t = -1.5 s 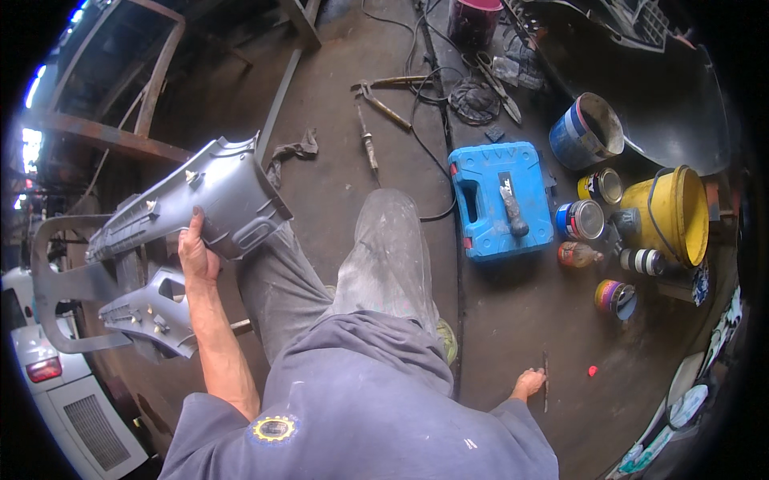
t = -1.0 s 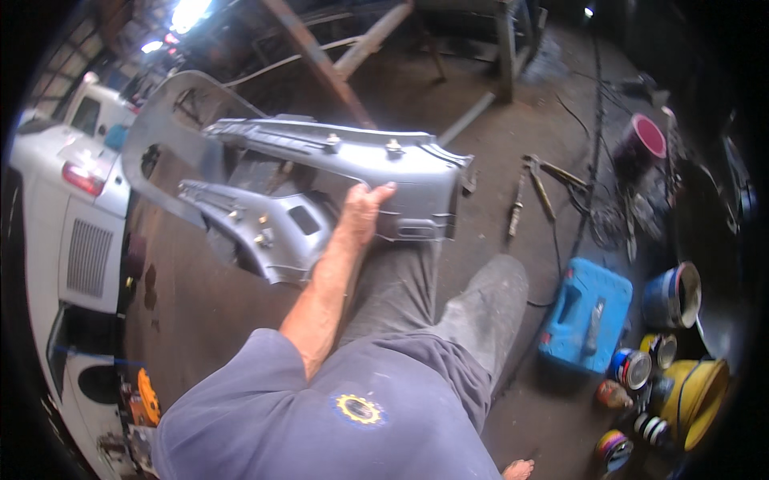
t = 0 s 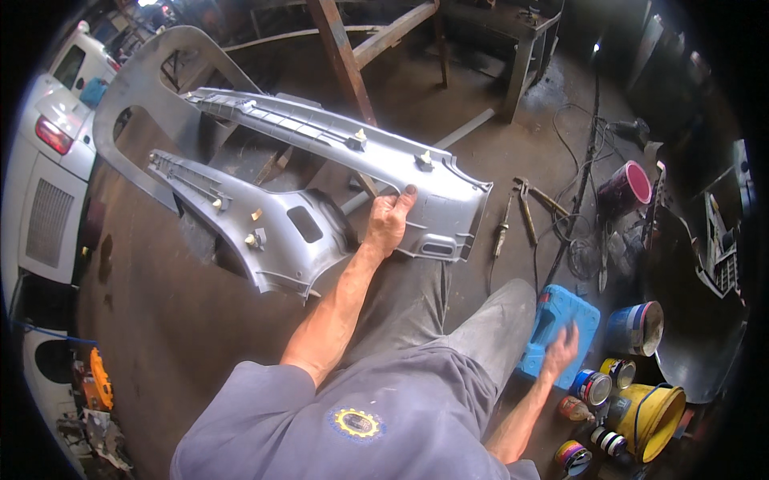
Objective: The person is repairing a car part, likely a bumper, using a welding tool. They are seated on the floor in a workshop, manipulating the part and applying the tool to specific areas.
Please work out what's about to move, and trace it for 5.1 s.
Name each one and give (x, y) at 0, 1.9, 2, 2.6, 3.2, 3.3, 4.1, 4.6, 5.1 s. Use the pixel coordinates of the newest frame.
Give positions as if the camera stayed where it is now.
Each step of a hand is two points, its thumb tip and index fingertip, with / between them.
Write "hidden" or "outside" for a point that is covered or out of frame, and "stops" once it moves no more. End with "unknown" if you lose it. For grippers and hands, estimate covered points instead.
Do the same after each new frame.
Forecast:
long silver plastic trim panel: (373, 162) (384, 164) (383, 164) (376, 157) (372, 147) stops
soldering iron: (501, 235) (501, 235) (501, 235) (505, 232) (523, 276) (499, 272) (468, 246) stops
knife with dark handle: (567, 337) (513, 438) (519, 434) (511, 431) (495, 423) stops
left hand: (413, 186)/(408, 219) (398, 179)/(403, 199) (397, 182)/(400, 201) (413, 199)/(401, 221) (415, 182)/(410, 203) stops
right hand: (559, 331)/(568, 322) (516, 429)/(524, 434) (516, 425)/(524, 430) (493, 239)/(503, 246) (519, 315)/(536, 290) (508, 310)/(520, 283) (490, 278)/(495, 253) stops

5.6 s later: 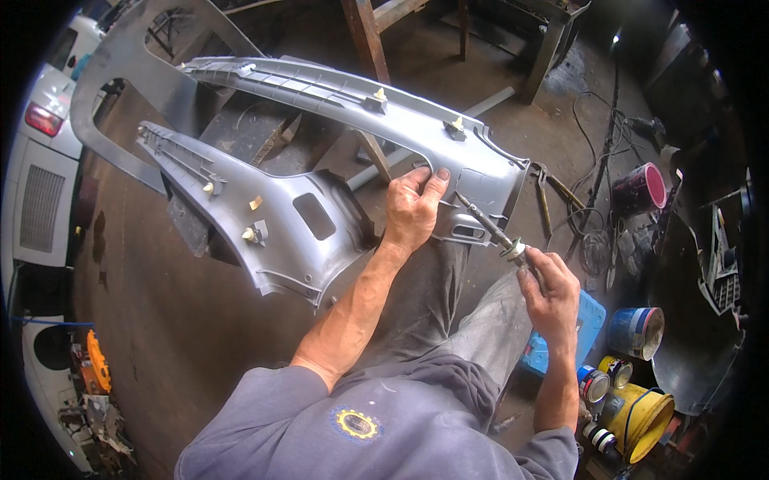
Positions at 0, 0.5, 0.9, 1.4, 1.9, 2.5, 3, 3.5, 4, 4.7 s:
soldering iron: (508, 245) (503, 240) (504, 236) (498, 231) (491, 230) (509, 210) (523, 198) (583, 231) (560, 251) (553, 212)
left hand: (446, 170)/(440, 194) (446, 170)/(442, 192) (445, 170)/(442, 193) (446, 171)/(443, 193) (447, 170)/(444, 192) (449, 171)/(447, 194) (447, 170)/(444, 194) (466, 190)/(451, 174) (441, 174)/(440, 173) (451, 176)/(458, 178)
right hand: (527, 275)/(529, 251) (524, 274)/(528, 250) (522, 275)/(528, 251) (521, 276)/(526, 252) (520, 277)/(527, 251) (550, 256)/(551, 227) (565, 246)/(559, 215) (587, 285)/(589, 266) (526, 285)/(536, 260) (514, 286)/(527, 260)

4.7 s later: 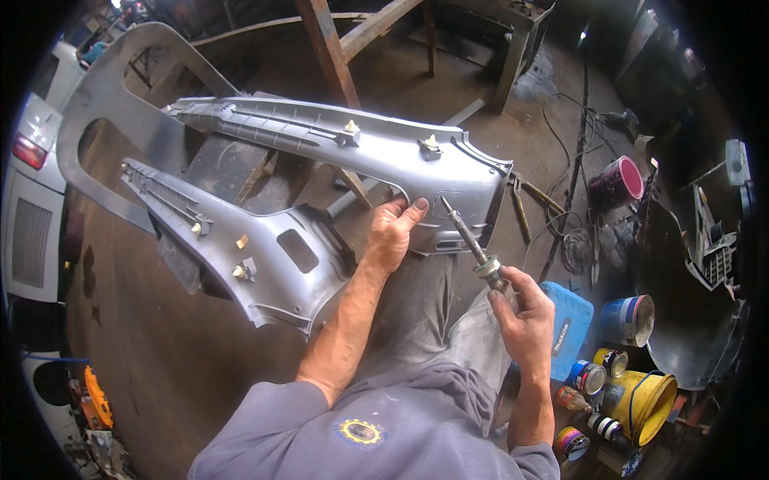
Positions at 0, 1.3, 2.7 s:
soldering iron: (484, 263) (486, 253) (493, 249)
right hand: (493, 297)/(503, 272) (501, 283)/(508, 263) (513, 274)/(515, 255)

